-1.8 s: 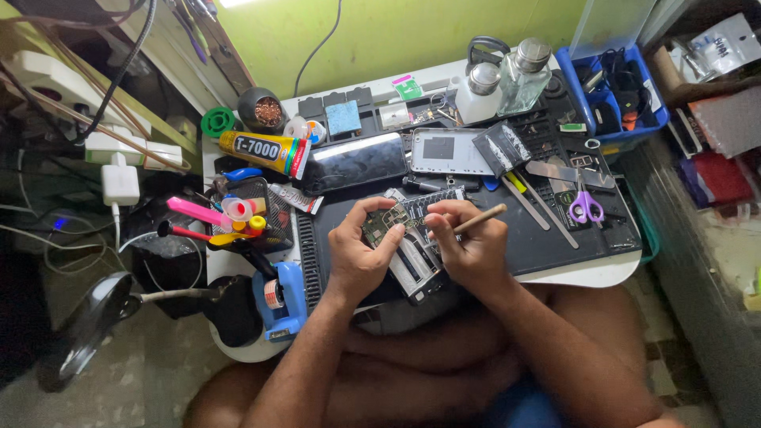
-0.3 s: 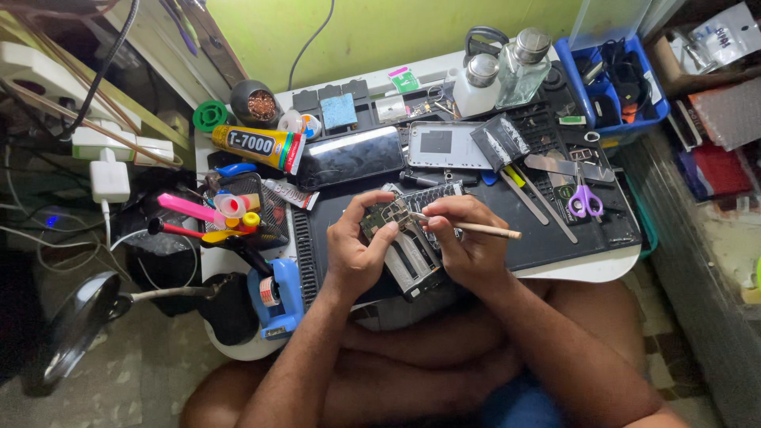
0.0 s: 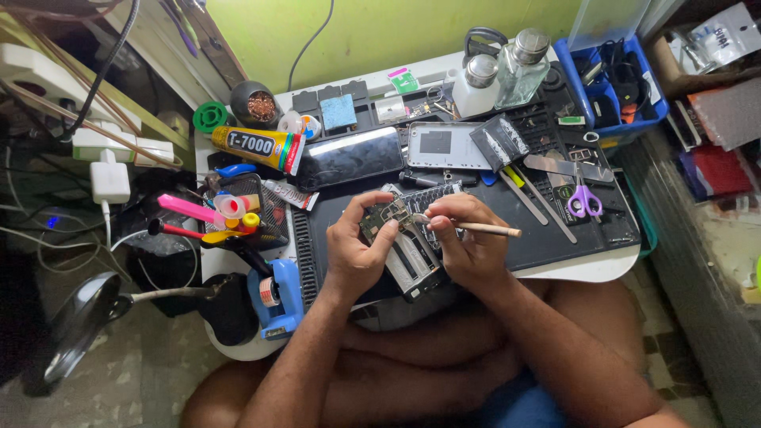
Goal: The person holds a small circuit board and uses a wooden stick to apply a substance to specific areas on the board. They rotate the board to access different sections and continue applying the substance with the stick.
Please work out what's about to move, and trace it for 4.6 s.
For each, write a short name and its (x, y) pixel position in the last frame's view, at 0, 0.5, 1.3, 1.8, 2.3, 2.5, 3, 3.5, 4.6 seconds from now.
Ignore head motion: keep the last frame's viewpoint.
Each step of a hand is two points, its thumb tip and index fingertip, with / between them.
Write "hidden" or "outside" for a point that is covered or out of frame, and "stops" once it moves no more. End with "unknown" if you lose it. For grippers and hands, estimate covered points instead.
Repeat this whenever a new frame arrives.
small wooden-handled brush: (466, 225) (441, 235) (420, 257) (417, 260) (421, 249) (425, 246) (431, 241) (431, 240) (442, 232)
right hand: (435, 215)/(432, 210) (414, 221)/(411, 217) (409, 232)/(397, 229) (412, 232)/(397, 232) (416, 234)/(402, 239) (417, 235)/(402, 237) (414, 228)/(400, 229) (410, 227)/(404, 224) (414, 219)/(411, 215)

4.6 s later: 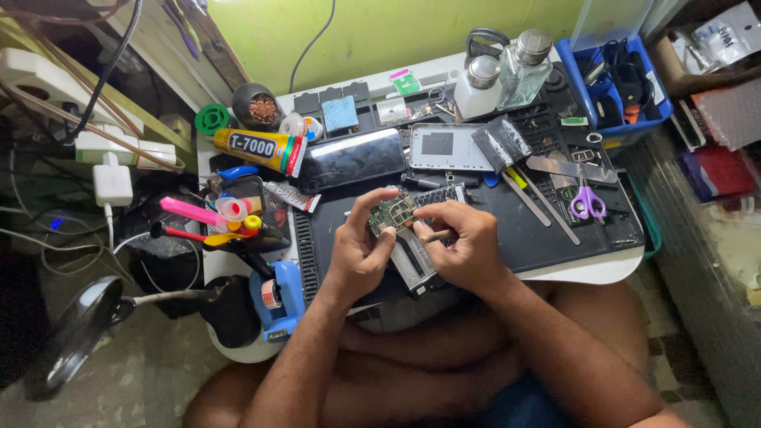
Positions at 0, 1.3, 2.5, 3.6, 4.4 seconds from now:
small wooden-handled brush: (444, 234) (441, 233) (440, 230) (454, 257) (453, 272)
left hand: (389, 236)/(393, 195) (389, 235)/(392, 197) (393, 238)/(388, 192) (391, 234)/(381, 187) (389, 240)/(378, 189)
right hand: (415, 221)/(412, 217) (413, 223)/(416, 199) (406, 237)/(413, 184) (410, 247)/(407, 244) (407, 256)/(404, 261)

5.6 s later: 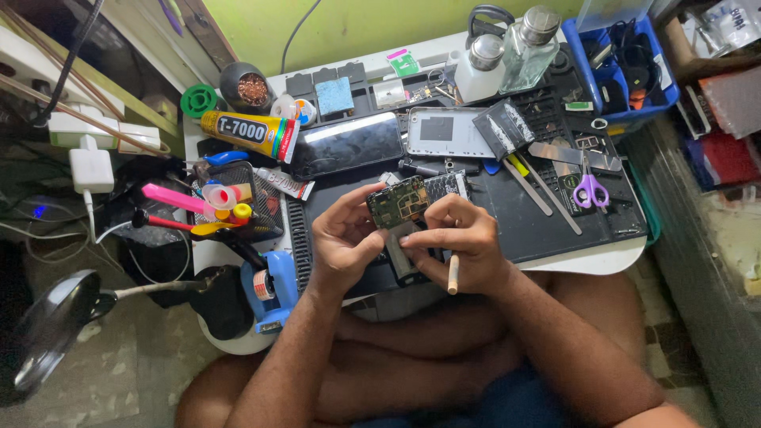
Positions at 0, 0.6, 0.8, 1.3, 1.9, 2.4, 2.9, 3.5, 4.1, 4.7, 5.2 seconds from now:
small wooden-handled brush: (454, 259) (446, 243) stops
left hand: (392, 235)/(385, 185) (395, 229)/(390, 186) (397, 228)/(386, 188) (396, 222)/(383, 192) (391, 225)/(378, 197) (390, 224)/(382, 198) (391, 225)/(384, 198) (390, 227)/(385, 198) (391, 229)/(386, 199) (390, 230)/(387, 201) (391, 226)/(393, 203)
right hand: (410, 245)/(405, 246) (405, 223)/(400, 220) (405, 224)/(400, 219) (404, 224)/(398, 215) (406, 225)/(412, 180) stops

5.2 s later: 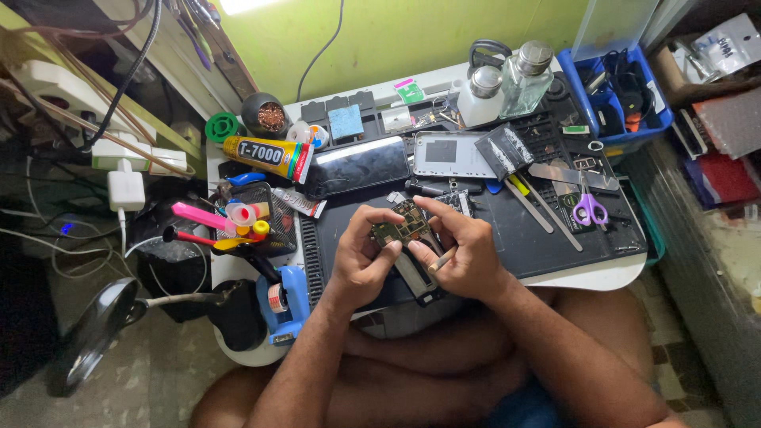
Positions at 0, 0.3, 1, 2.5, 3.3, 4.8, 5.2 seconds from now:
left hand: (397, 241)/(400, 220) (399, 244)/(395, 212) (400, 245)/(394, 213) (397, 243)/(404, 215) (398, 248)/(407, 213) (400, 251)/(410, 211) (401, 247)/(401, 202)

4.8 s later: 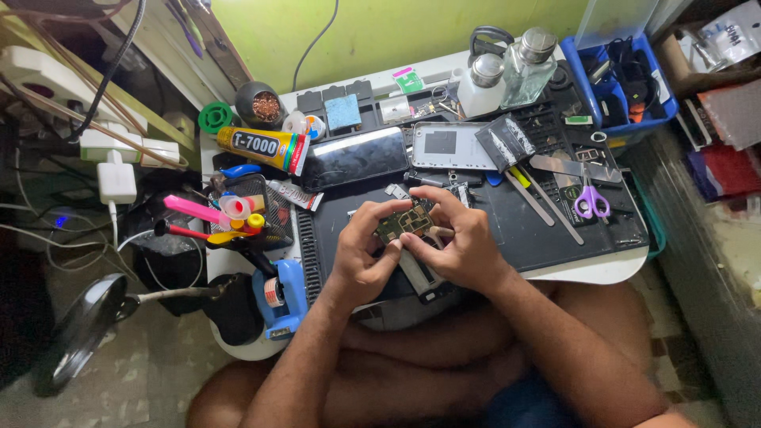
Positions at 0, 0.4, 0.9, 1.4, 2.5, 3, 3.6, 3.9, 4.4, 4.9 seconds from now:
opened phone chassis with green circuit board: (414, 247) (414, 246) (415, 247) (414, 250) (414, 251) (413, 251) (414, 251) (414, 250) (400, 240) (392, 236)
left hand: (398, 243)/(409, 203) (399, 239)/(400, 193) (404, 241)/(400, 195) (402, 240)/(401, 200) (403, 237)/(403, 200) (405, 237)/(405, 200) (406, 237)/(404, 200) (407, 239)/(404, 200) (397, 225)/(383, 182) (372, 207)/(363, 178)
right hand: (408, 234)/(411, 193) (409, 236)/(412, 195) (409, 237)/(412, 196) (412, 231)/(412, 196) (411, 235)/(411, 199) (412, 234)/(410, 200) (412, 235)/(410, 200) (412, 234)/(410, 200) (414, 225)/(413, 192) (429, 211)/(417, 194)

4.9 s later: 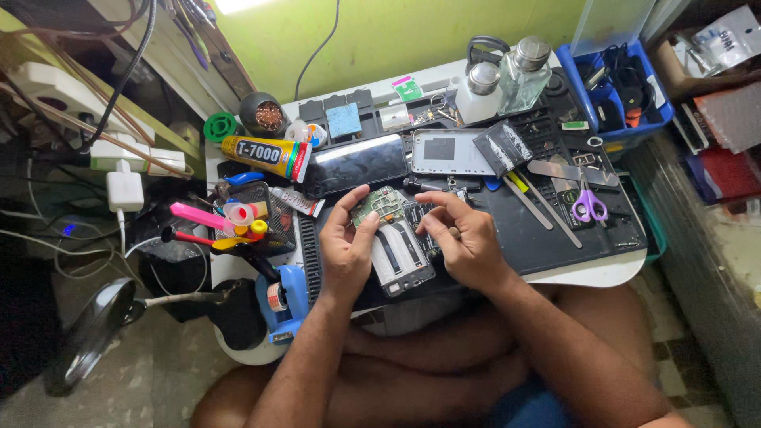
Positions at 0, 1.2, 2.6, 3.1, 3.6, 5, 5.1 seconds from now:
opened phone chassis with green circuit board: (392, 243) (398, 255) (399, 247) (400, 247) (406, 254) (416, 259) (415, 259)
small wooden-handled brush: (454, 233) (442, 253) (420, 217) (428, 210) (488, 191) (452, 223) (452, 230)
left hand: (372, 214)/(364, 186) (398, 239)/(383, 203) (398, 228)/(376, 192) (399, 228)/(377, 191) (411, 236)/(387, 190) (415, 245)/(400, 197) (415, 244)/(400, 196)
right hand: (428, 218)/(416, 200) (402, 243)/(403, 237) (420, 220)/(423, 213) (439, 212)/(433, 190) (471, 203)/(464, 193) (425, 220)/(425, 219) (423, 221)/(424, 224)

